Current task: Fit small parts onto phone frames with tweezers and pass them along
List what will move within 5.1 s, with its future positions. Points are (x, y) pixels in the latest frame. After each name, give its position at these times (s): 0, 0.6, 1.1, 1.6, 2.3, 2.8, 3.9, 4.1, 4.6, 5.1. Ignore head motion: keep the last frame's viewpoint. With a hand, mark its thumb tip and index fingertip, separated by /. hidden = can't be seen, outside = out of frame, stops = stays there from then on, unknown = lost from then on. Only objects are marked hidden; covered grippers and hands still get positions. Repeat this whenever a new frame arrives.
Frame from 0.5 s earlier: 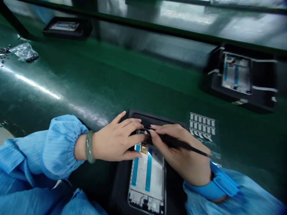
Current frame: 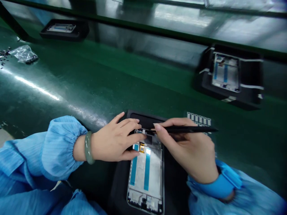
black tweezers: (182, 130) (284, 152) (282, 143) outside (278, 148) (279, 148) (280, 146) (268, 143) (217, 129) (170, 119)
plain black tray with phone frame: (146, 170) (137, 167) (117, 130) (133, 61) (125, 49) stops
white-taped black tray with phone frame: (230, 75) (230, 75) (230, 75) (230, 75) (226, 67) (186, 120) (144, 165) stops
small white part: hidden hidden hidden hidden hidden hidden (222, 139) (203, 138) (164, 131) (140, 125)
right hand: (158, 125)/(161, 126) (210, 126)/(223, 129) (242, 129)/(248, 133) (270, 138)/(274, 141) (259, 134)/(255, 134) (257, 135)/(255, 137) (260, 134)/(253, 133) (246, 131)/(236, 129) (188, 123)/(189, 123) (152, 116)/(156, 117)

